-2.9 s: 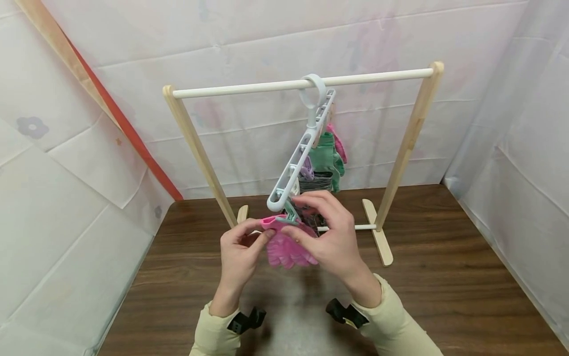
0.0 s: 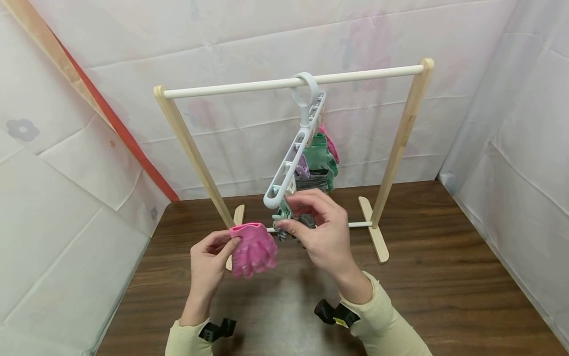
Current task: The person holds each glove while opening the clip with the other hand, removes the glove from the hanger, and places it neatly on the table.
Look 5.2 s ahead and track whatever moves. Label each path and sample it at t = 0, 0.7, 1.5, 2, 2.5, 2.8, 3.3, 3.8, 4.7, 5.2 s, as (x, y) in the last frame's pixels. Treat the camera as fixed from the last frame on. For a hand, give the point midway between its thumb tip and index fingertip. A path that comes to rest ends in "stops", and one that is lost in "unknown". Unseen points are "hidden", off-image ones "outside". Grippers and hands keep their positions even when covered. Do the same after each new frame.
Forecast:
left hand: (229, 237) (217, 242) (217, 249) (218, 248) (220, 248) (221, 247) (219, 247) (217, 249) stops

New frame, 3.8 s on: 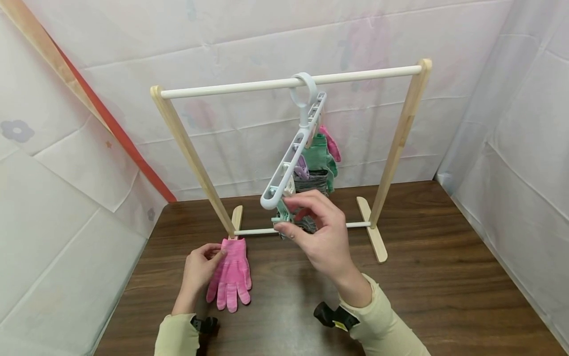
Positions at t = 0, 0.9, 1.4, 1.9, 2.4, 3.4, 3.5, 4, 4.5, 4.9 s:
left hand: (216, 250) (215, 254) (212, 251) (211, 245) (217, 239) (243, 223) (246, 220) (263, 215) (271, 212) (272, 215)
right hand: (272, 215) (273, 214) (274, 214) (278, 215) (290, 212) (289, 197) (287, 196) (283, 195) (282, 192) (280, 188)

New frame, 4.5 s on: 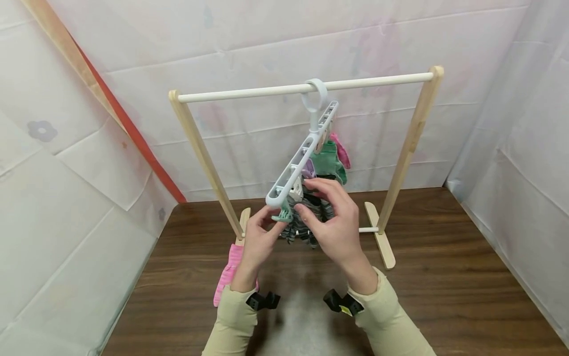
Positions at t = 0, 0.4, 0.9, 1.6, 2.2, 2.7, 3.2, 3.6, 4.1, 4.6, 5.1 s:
grey striped glove: (298, 225) (300, 227) (301, 230) (302, 235) (301, 237) (300, 237) (299, 236) (299, 235) (296, 235) stops

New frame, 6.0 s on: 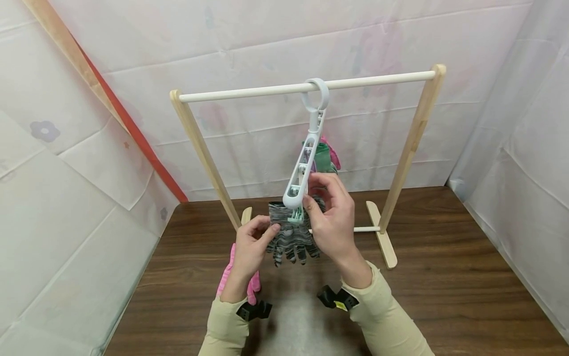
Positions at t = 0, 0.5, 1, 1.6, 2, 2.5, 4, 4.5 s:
grey striped glove: (291, 234) (289, 235) (287, 236) (284, 238) (281, 238) (279, 240) (272, 244) (268, 246)
left hand: (271, 226) (269, 227) (267, 229) (264, 232) (261, 233) (259, 235) (253, 241) (249, 243)

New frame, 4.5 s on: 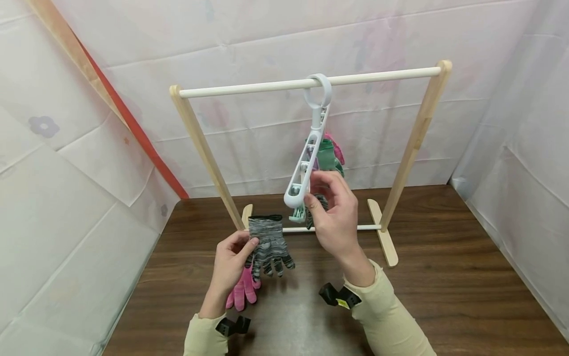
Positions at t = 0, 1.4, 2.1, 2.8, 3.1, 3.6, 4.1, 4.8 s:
grey striped glove: (269, 244) (266, 252) (264, 256) (262, 260) (261, 261) (261, 264) (261, 267) (262, 271)
left hand: (249, 241) (248, 247) (245, 250) (244, 253) (245, 253) stops

